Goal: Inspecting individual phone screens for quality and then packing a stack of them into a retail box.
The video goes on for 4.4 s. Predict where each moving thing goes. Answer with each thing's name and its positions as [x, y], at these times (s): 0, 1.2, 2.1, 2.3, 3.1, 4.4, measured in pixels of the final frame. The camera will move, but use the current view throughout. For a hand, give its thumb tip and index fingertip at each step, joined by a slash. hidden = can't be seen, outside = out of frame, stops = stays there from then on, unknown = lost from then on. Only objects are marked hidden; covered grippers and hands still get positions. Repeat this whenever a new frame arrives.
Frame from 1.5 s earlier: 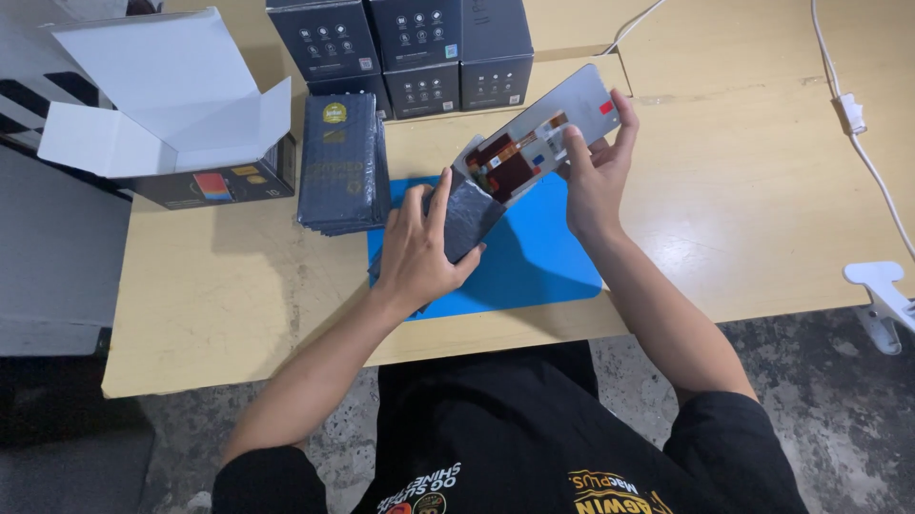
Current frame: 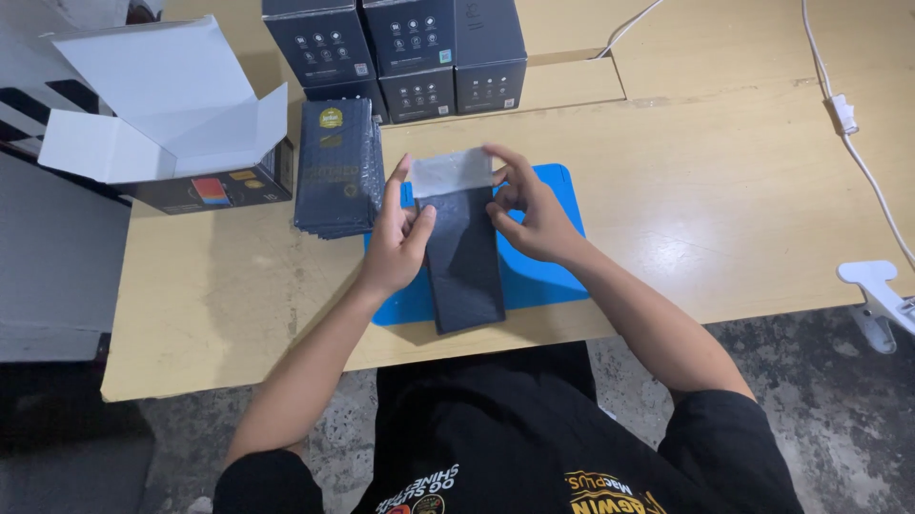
dark padded sleeve with gold print: [463, 254] [477, 260] [470, 235] [469, 232] [349, 164] [338, 160]
left hand: [423, 209]/[407, 161] [442, 211]/[450, 197] [445, 203]/[472, 204] [457, 219]/[463, 192] [346, 170]/[312, 130] [344, 171]/[328, 171]
right hand: [499, 211]/[490, 143] [487, 199]/[482, 186] [495, 177]/[499, 169] [502, 166]/[499, 161] [382, 169]/[391, 132] [350, 180]/[378, 147]

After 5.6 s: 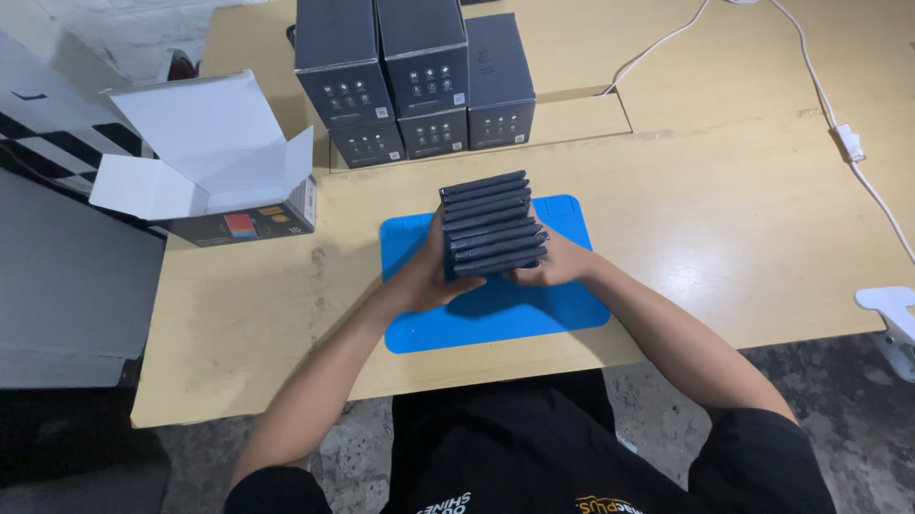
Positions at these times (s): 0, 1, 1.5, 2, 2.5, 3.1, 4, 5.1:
stack of dark padded sleeves: [489, 228] [508, 218] [552, 189] [641, 141] [675, 162] [446, 198] [452, 210] [450, 225]
dark retail box with white interior: [239, 203] [239, 203] [265, 220] [442, 225] [457, 232] [458, 246] [473, 239] [466, 231]
left hand: [485, 283]/[451, 192] [351, 217]/[320, 180] [311, 221]/[288, 221] [471, 245]/[469, 253] [507, 274]/[486, 243] [394, 266]/[376, 216] [420, 254]/[401, 251] [416, 251]/[432, 212]
right hand: [498, 278]/[483, 258] [502, 260]/[511, 230] [511, 253]/[509, 219] [547, 263]/[554, 207] [535, 259]/[549, 166] [484, 251]/[475, 164] [489, 251]/[473, 175] [457, 279]/[459, 197]

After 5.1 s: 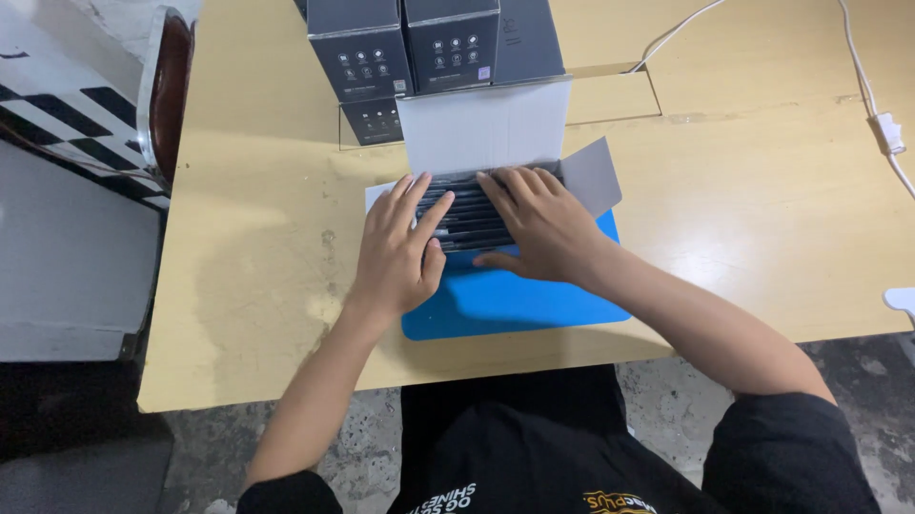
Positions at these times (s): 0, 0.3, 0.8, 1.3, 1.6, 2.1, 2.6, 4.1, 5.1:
left hand: [436, 237]/[453, 195] [456, 238]/[457, 191] [411, 223]/[410, 173] [453, 282]/[460, 248] [476, 269]/[471, 240] [467, 274]/[468, 241] [466, 274]/[465, 244] [436, 210]/[422, 175] [489, 279]/[504, 251]
right hand: [476, 267]/[481, 180] [480, 278]/[477, 196] [506, 275]/[496, 197] [573, 254]/[570, 246] [546, 254]/[534, 234] [553, 248]/[537, 229] [556, 245]/[538, 229] [547, 182]/[550, 156] [542, 231]/[543, 216]

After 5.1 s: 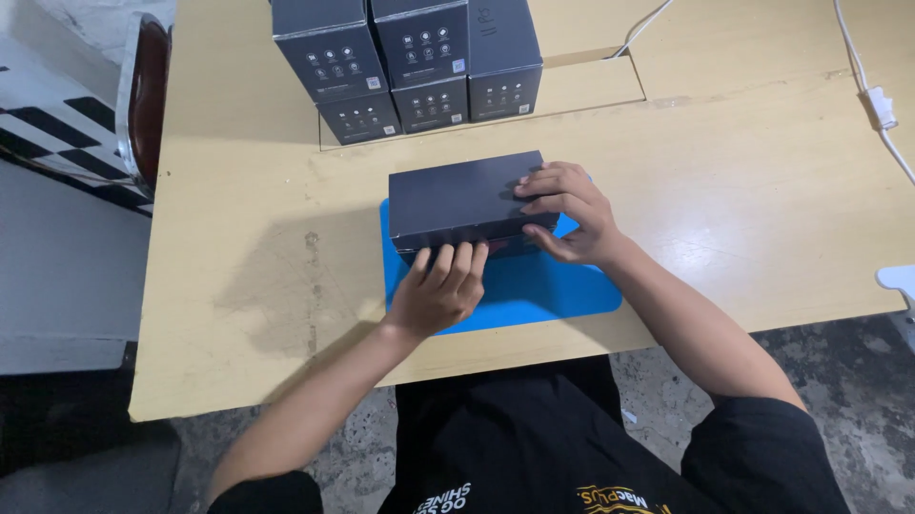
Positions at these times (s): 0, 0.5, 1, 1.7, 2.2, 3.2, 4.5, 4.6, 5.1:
left hand: [474, 277]/[487, 248] [488, 281]/[491, 239] [508, 286]/[487, 241] [435, 241]/[421, 232] [436, 242]/[421, 241] [438, 242]/[425, 248] [450, 266]/[401, 190] stops
right hand: [522, 227]/[522, 211] [522, 222]/[522, 205] [519, 226]/[521, 206] [514, 237]/[520, 214] [514, 231]/[521, 223] [511, 243]/[521, 232] stops

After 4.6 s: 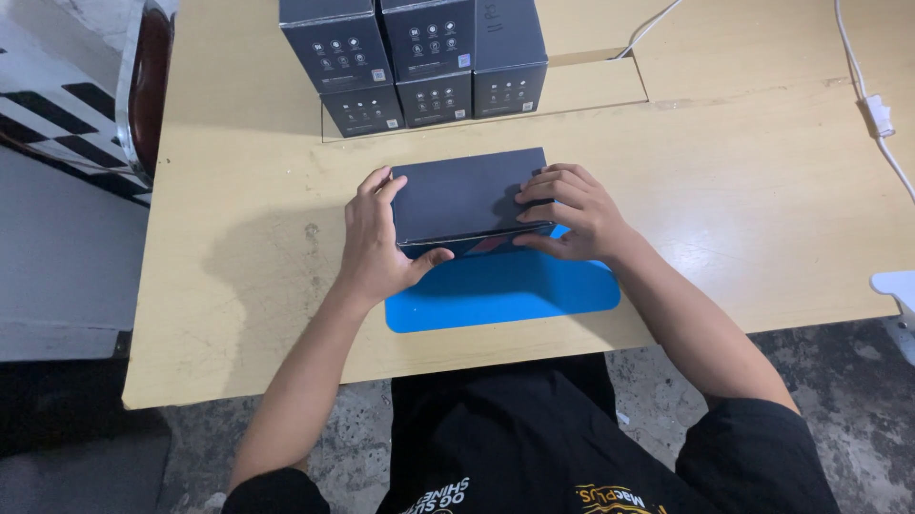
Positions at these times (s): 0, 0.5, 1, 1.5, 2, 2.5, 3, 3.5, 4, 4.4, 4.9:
dark retail box with white interior: [472, 201] [472, 201] [473, 202] [474, 202] [485, 210] [512, 237] [576, 179] [683, 135] [760, 100] [757, 98] [773, 82]
left hand: [456, 258]/[407, 179] [458, 257]/[409, 179] [454, 259]/[403, 174] [450, 261]/[394, 175] [461, 276]/[404, 190] [480, 294]/[436, 223] [444, 270]/[409, 198] [433, 248]/[425, 202] [441, 243]/[440, 207] [451, 244]/[446, 214] [454, 247]/[448, 212]
right hand: [508, 241]/[521, 221] [509, 241]/[522, 222] [515, 240]/[523, 192] [527, 255]/[527, 153] [535, 259]/[525, 163] [504, 302]/[474, 224] [565, 240]/[545, 155] [665, 168]/[663, 99] [762, 131]/[767, 71] [771, 124]/[766, 67] [695, 133]/[682, 109]

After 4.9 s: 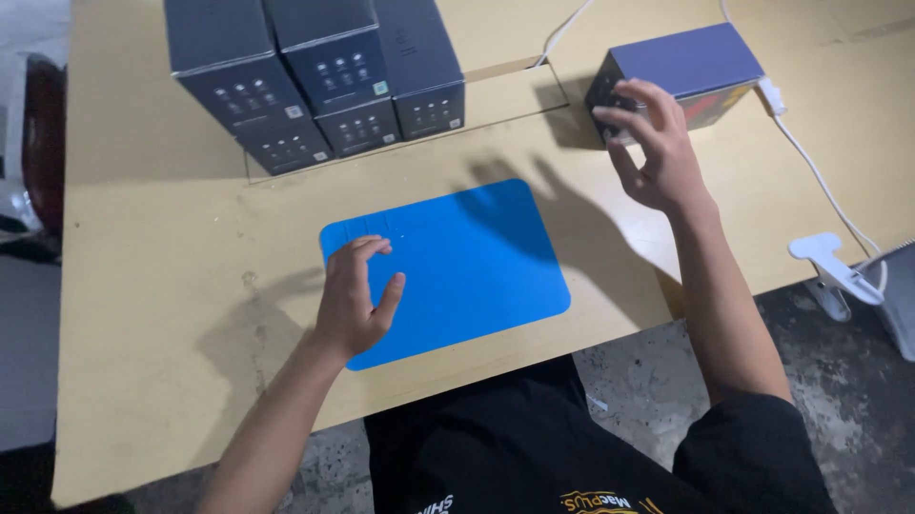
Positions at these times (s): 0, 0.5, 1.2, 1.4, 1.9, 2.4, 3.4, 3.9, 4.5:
dark retail box marked 11 Pcs: [423, 71] [423, 71] [423, 71] [423, 71] [435, 62] [519, 101] [411, 281] [430, 248] [415, 235]
left hand: [399, 277]/[390, 242] [414, 288]/[411, 259] [409, 297]/[388, 254] [409, 296]/[387, 253] [410, 296]/[389, 254] [413, 285]/[394, 241] [330, 275]/[369, 235] [283, 247]/[349, 246] [329, 237]/[354, 209]
right hand: [614, 136]/[599, 115] [437, 258]/[438, 264] [424, 152]/[451, 63] [400, 139]/[445, 57] [423, 129]/[474, 71] [513, 205]/[615, 136] [490, 283]/[510, 156] [495, 286]/[498, 151] [476, 277]/[474, 175]

